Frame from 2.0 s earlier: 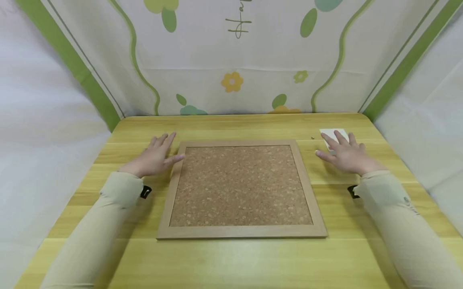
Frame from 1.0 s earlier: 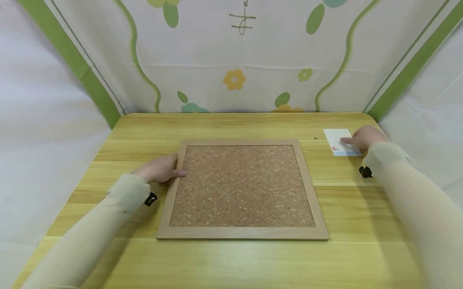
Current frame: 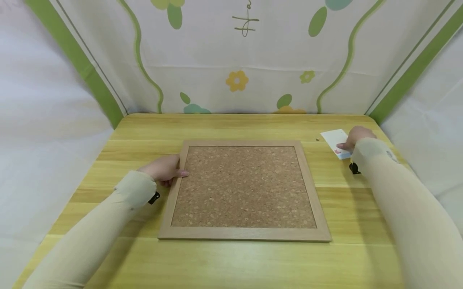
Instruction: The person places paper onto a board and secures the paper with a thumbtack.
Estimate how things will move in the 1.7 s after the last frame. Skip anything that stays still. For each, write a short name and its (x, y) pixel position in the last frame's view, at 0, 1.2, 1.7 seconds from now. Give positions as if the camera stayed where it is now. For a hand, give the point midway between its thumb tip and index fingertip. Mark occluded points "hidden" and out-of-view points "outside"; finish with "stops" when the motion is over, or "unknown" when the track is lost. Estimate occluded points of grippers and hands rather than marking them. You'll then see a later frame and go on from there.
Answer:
white note paper with blue stripe: (339, 144) (353, 141) hidden
right hand: (348, 147) (369, 135) unknown

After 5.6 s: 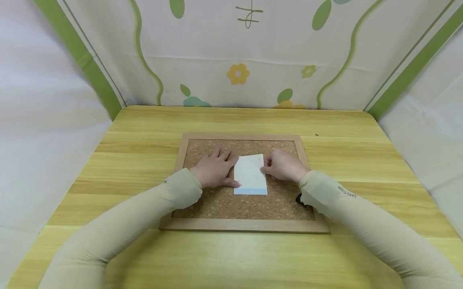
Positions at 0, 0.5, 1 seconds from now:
right hand: (266, 173) (290, 145) unknown

